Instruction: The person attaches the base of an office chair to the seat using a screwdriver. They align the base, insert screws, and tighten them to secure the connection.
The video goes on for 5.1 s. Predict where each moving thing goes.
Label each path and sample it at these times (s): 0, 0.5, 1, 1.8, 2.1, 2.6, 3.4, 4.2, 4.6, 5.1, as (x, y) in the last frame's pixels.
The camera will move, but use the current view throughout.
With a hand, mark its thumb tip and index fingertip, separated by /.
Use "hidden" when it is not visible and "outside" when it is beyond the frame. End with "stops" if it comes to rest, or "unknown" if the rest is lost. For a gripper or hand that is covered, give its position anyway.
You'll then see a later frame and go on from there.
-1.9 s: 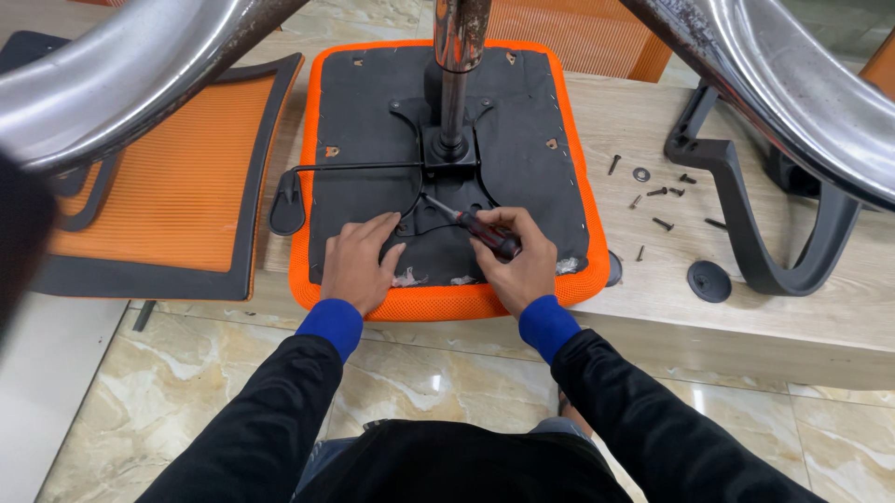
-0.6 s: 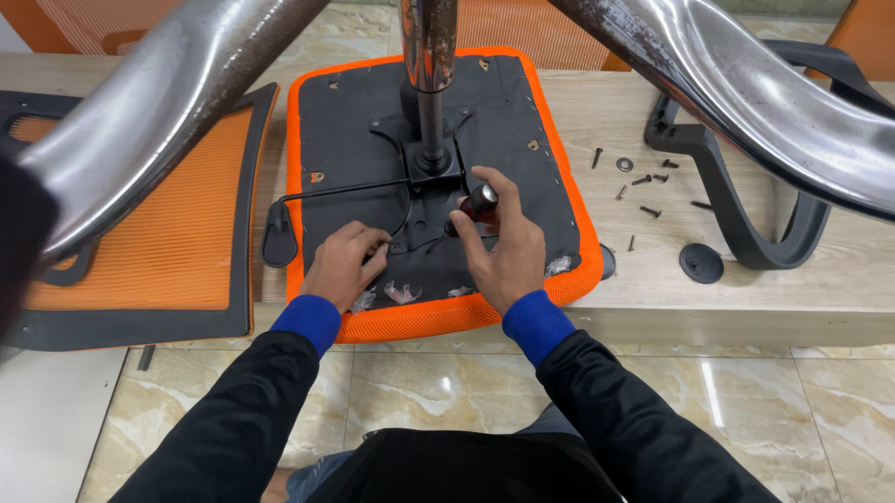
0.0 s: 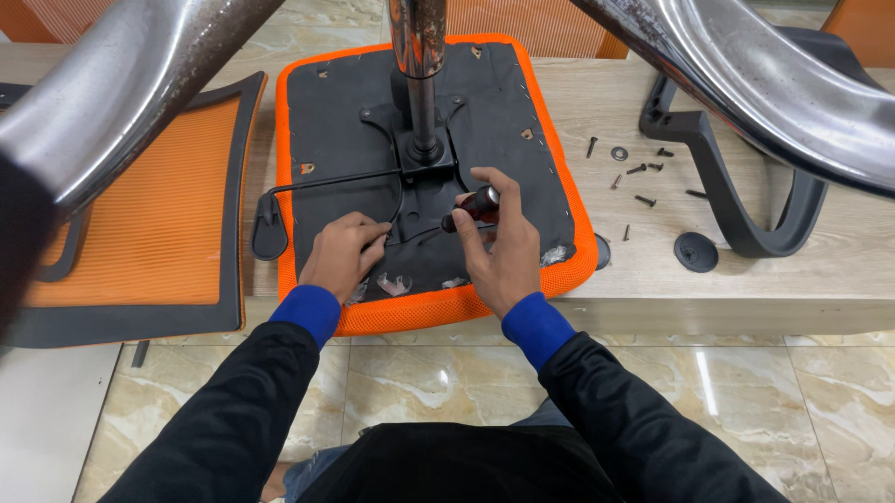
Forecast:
screwdriver with dark red handle: (471, 208) (469, 218) (462, 218) (445, 260) (446, 254) (453, 227) (416, 176) (419, 227) (433, 191) (416, 186)
left hand: (383, 240)/(388, 224) (393, 239)/(398, 226) (390, 242)/(392, 226) (389, 240)/(388, 225) (387, 244)/(387, 222) (385, 261)/(393, 241) (385, 268)/(397, 239) (387, 269)/(383, 237) (388, 267)/(384, 238) (386, 238)/(380, 218)
right hand: (455, 211)/(477, 173) (459, 227)/(486, 171) (452, 224)/(481, 171) (459, 275)/(437, 215) (464, 253)/(425, 221) (431, 241)/(424, 222) (388, 205)/(396, 186) (434, 221)/(440, 217) (454, 168)/(478, 164) (411, 161)/(425, 145)

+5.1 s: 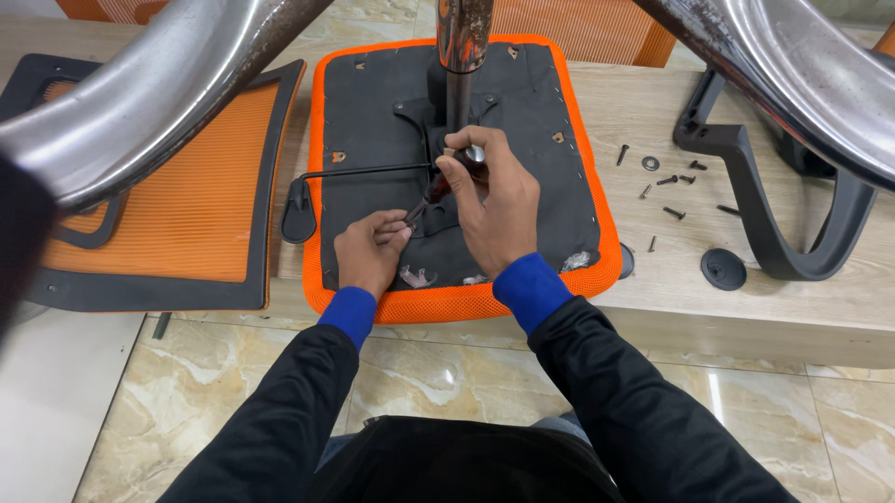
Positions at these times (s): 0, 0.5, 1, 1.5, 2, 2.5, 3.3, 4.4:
screwdriver with dark red handle: (443, 182) (442, 185) (425, 191) (420, 176) (418, 170) (416, 172) (420, 190) (415, 174)
left hand: (406, 232)/(402, 212) (410, 232)/(407, 219) (410, 233)/(407, 221) (416, 245)/(390, 211) (455, 290)/(403, 224) stops
right hand: (440, 157)/(455, 141) (434, 164)/(449, 148) (418, 175)/(415, 139) (407, 183)/(401, 129) (401, 178)/(401, 125) (408, 171)/(404, 126) (415, 203)/(405, 155) (402, 192)/(395, 140)

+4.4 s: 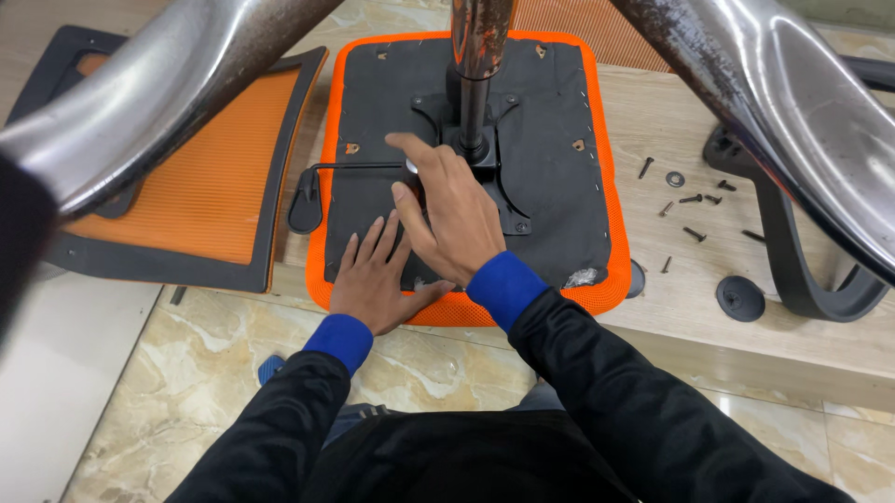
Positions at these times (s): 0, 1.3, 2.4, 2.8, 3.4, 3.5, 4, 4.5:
screwdriver with dark red handle: (414, 176) (415, 182) (424, 168) (430, 163) (412, 181) (409, 179) (414, 172) (425, 167)
left hand: (450, 289)/(408, 218) (428, 308)/(408, 245) (429, 324)/(402, 252) (429, 323)/(402, 252) (435, 309)/(392, 241) stops
right hand: (400, 193)/(395, 139) (411, 197)/(403, 131) (414, 163)/(412, 112) (415, 178)/(415, 119) (399, 188)/(393, 132) (399, 185)/(397, 133) (403, 175)/(409, 129) (404, 160)/(415, 110)

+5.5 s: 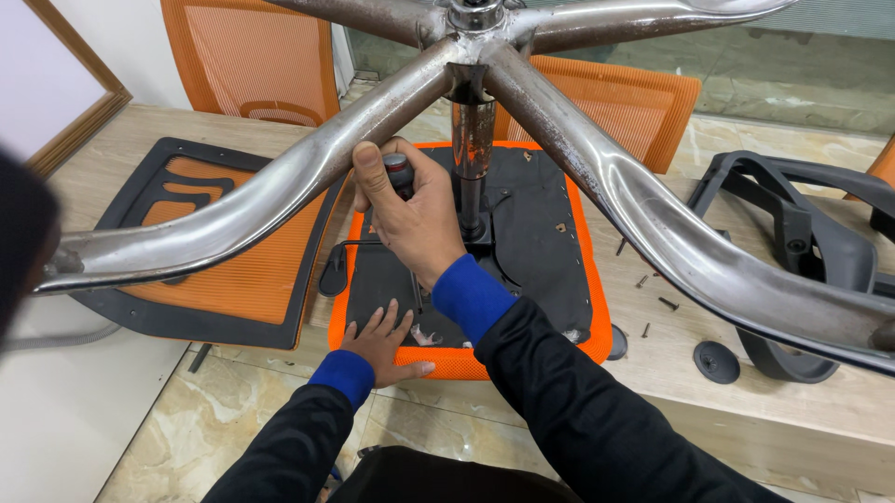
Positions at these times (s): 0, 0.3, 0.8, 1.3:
screwdriver with dark red handle: (401, 189) (395, 184) (392, 180) (452, 237)
chrome star-shaped chair base: (473, 59) (472, 65) (474, 65) (479, 87)
right hand: (362, 150)/(363, 184) (356, 150)/(358, 183) (351, 145)/(357, 178) (443, 244)/(451, 204)

